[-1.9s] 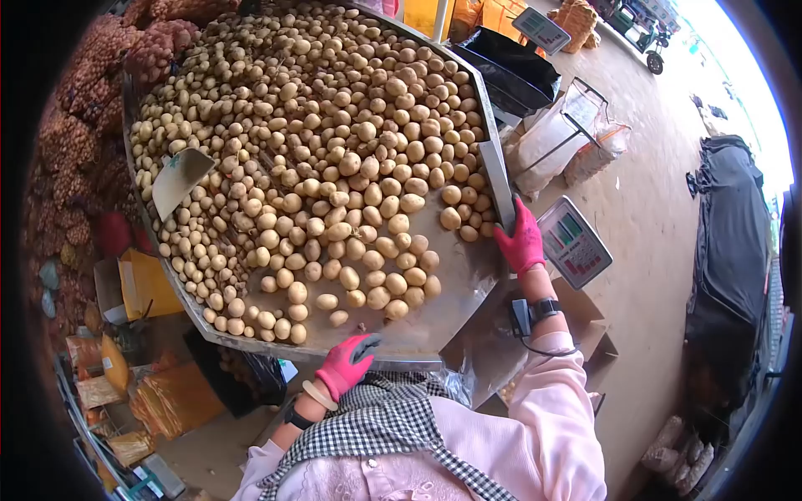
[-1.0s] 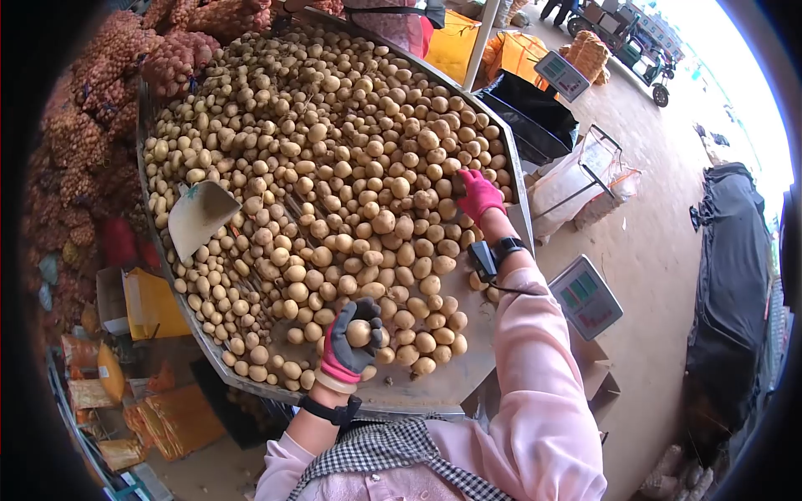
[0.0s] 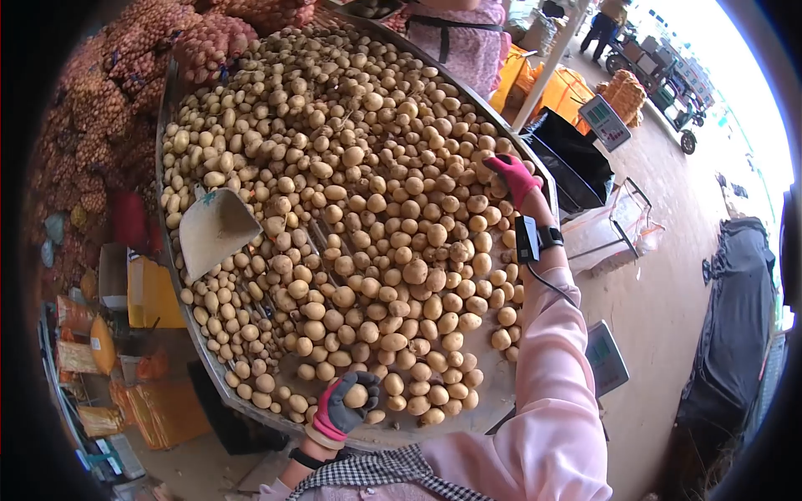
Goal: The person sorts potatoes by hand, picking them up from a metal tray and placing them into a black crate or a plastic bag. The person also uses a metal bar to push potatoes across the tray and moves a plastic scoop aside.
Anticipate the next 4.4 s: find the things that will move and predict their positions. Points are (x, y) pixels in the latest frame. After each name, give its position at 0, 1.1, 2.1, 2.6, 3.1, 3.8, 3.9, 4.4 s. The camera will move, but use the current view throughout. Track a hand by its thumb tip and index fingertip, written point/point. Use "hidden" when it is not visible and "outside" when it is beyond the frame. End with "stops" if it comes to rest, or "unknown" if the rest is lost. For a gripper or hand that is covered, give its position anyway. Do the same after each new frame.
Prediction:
handful of potatoes: (356, 396) (248, 462) outside outside outside (209, 478) (207, 477) (189, 461)
handful of potatoes: hidden (251, 439) (203, 494) outside (207, 500) (201, 445) (195, 445) (203, 448)
left hand: (347, 372)/(368, 374) (253, 461)/(235, 449) outside outside outside (197, 477)/(197, 464) (197, 477)/(195, 462) (198, 467)/(176, 452)
right hand: (485, 148)/(489, 150) (250, 440)/(242, 430) (191, 484)/(197, 492) (196, 500)/(197, 497) (203, 499)/(205, 498) (192, 436)/(197, 441) (186, 437)/(189, 440) (197, 438)/(196, 438)

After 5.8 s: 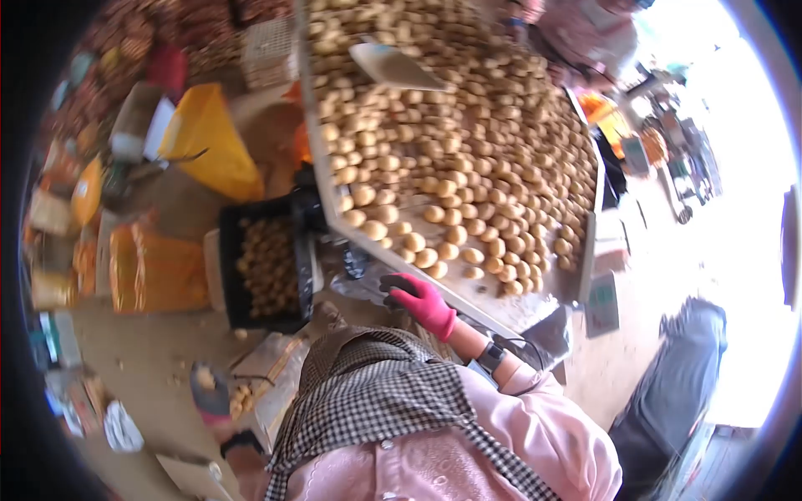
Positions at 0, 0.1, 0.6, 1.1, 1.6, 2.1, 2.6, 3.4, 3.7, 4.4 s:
handful of potatoes: hidden hidden hidden hidden (519, 267) (516, 237) (513, 229) (443, 227) (412, 230) (253, 299)
pair of potatoes: hidden hidden hidden hidden hidden hidden (542, 176) (524, 116) (524, 146) (352, 268)
left hand: (214, 373)/(202, 364) (219, 396)/(209, 390) (335, 295)/(336, 278) (537, 267)/(533, 268) (525, 239)/(533, 243) (505, 212)/(529, 216) (501, 204)/(523, 207) (417, 208)/(456, 202) (384, 214)/(413, 199) (260, 294)/(254, 295)
right hand: (392, 292)/(385, 279) (425, 290)/(419, 277) (546, 296)/(557, 288) (564, 265)/(563, 257) (557, 239)/(567, 221) (563, 199)/(573, 193) (538, 183)/(546, 166) (519, 120)/(528, 106) (514, 146)/(518, 130) (350, 248)/(335, 250)

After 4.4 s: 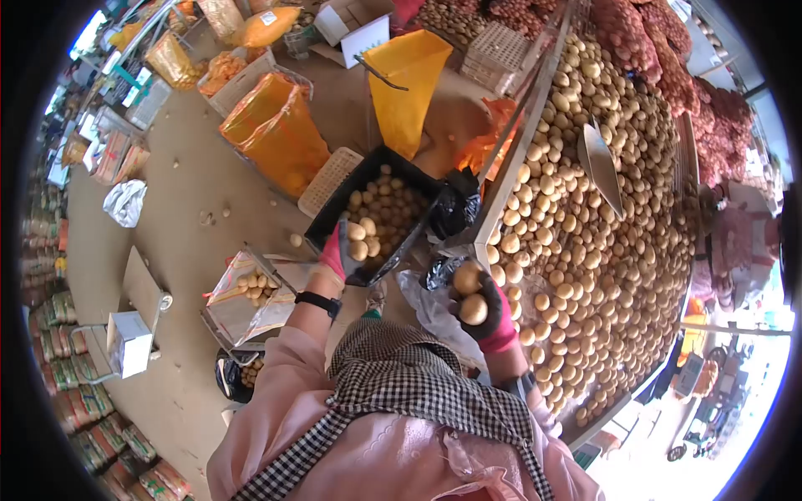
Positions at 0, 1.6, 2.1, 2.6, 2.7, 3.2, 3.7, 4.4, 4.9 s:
handful of potatoes: hidden hidden hidden (551, 355) (547, 356) (538, 375) (542, 384) (548, 396) (548, 373)
left hand: (373, 242)/(366, 237) (229, 212)/(245, 219) (277, 236)/(274, 225) (558, 343)/(561, 352) (556, 343)/(556, 355) (540, 382)/(545, 370) (516, 401)/(527, 398) (561, 393)/(556, 396) (557, 355)/(565, 367)
right hand: (484, 279)/(468, 268) (402, 258)/(407, 238) (530, 353)/(544, 341) (562, 378)/(575, 368) (566, 400)/(581, 396) (546, 419)/(570, 414) (554, 415)/(573, 406) (545, 415)/(560, 405) (566, 401)/(570, 388)

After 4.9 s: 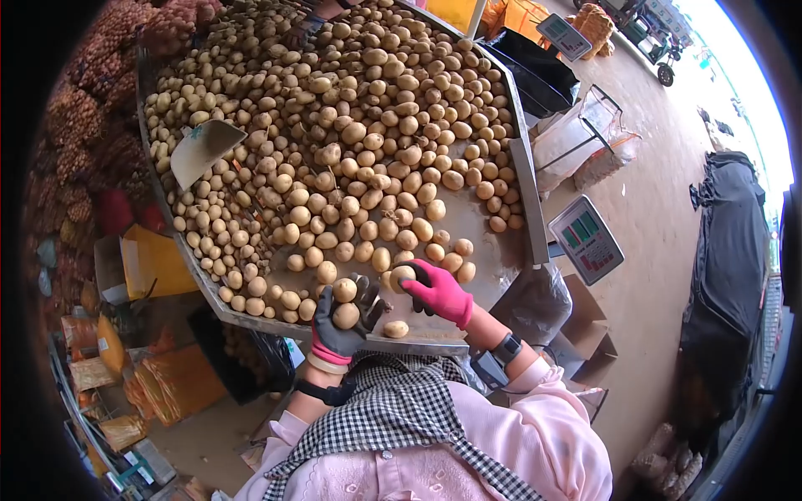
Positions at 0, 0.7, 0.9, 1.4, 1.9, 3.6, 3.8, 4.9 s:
handful of potatoes: (346, 303) (300, 303) (303, 308) (292, 282) (264, 298) (225, 393) (222, 393) hidden
handful of potatoes: hidden hidden hidden hidden (330, 94) (320, 153) (237, 319) (220, 388)
left hand: (327, 288)/(356, 275) (267, 297)/(292, 277) (269, 299)/(293, 279) (260, 282)/(293, 255) (252, 297)/(268, 273) (212, 402)/(209, 383) (208, 400)/(213, 385) (210, 392)/(216, 378)
right hand: (402, 289)/(399, 267) (334, 238)/(323, 208) (347, 147)/(345, 118) (319, 167)/(316, 144) (334, 109)/(329, 95) (326, 149)/(319, 137) (240, 293)/(230, 310) (217, 358)/(220, 352)

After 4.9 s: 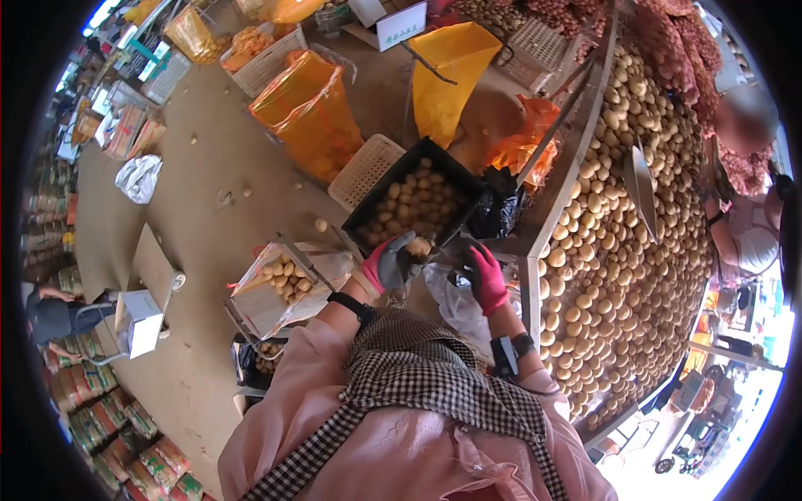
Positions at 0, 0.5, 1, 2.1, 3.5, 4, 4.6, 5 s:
flat metal bar: (609, 430) (609, 430) (609, 430) (567, 442) (576, 439) stops
left hand: (403, 231)/(428, 237) (273, 280)/(261, 268) (526, 334)/(539, 328) (551, 405)/(558, 402) (573, 391)/(591, 386) (560, 385)/(576, 377) (571, 332)/(587, 311) (564, 345)/(573, 333)
right hand: (473, 250)/(467, 240) (473, 300)/(468, 289) (596, 424)/(608, 425) (546, 440)/(556, 450) (595, 411)/(609, 408) (610, 386)/(622, 380) (612, 342)/(620, 331) (618, 352)/(628, 347)

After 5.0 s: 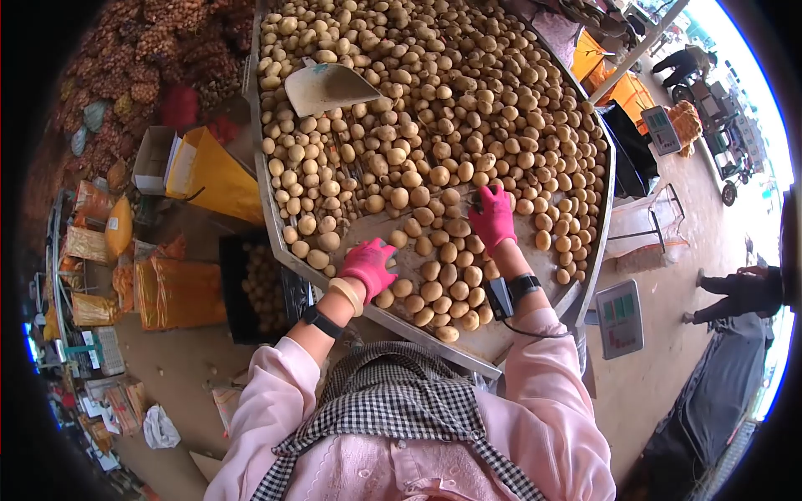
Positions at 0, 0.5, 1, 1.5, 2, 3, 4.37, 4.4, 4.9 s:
left hand: (389, 273)/(391, 254) (389, 210)/(386, 180) (407, 187)/(414, 168) (405, 199)/(404, 178) (388, 176)/(387, 164) (441, 282)/(448, 272) (376, 219)/(383, 192) (378, 219)/(387, 192) (387, 218)/(382, 195)
right hand: (474, 210)/(478, 192) (441, 223)/(439, 214) (459, 188)/(464, 174) (442, 191)/(446, 179) (529, 257)/(527, 237) (541, 470)/(538, 468) (418, 225)/(417, 206) (420, 226)/(419, 206) (413, 165)/(410, 149)

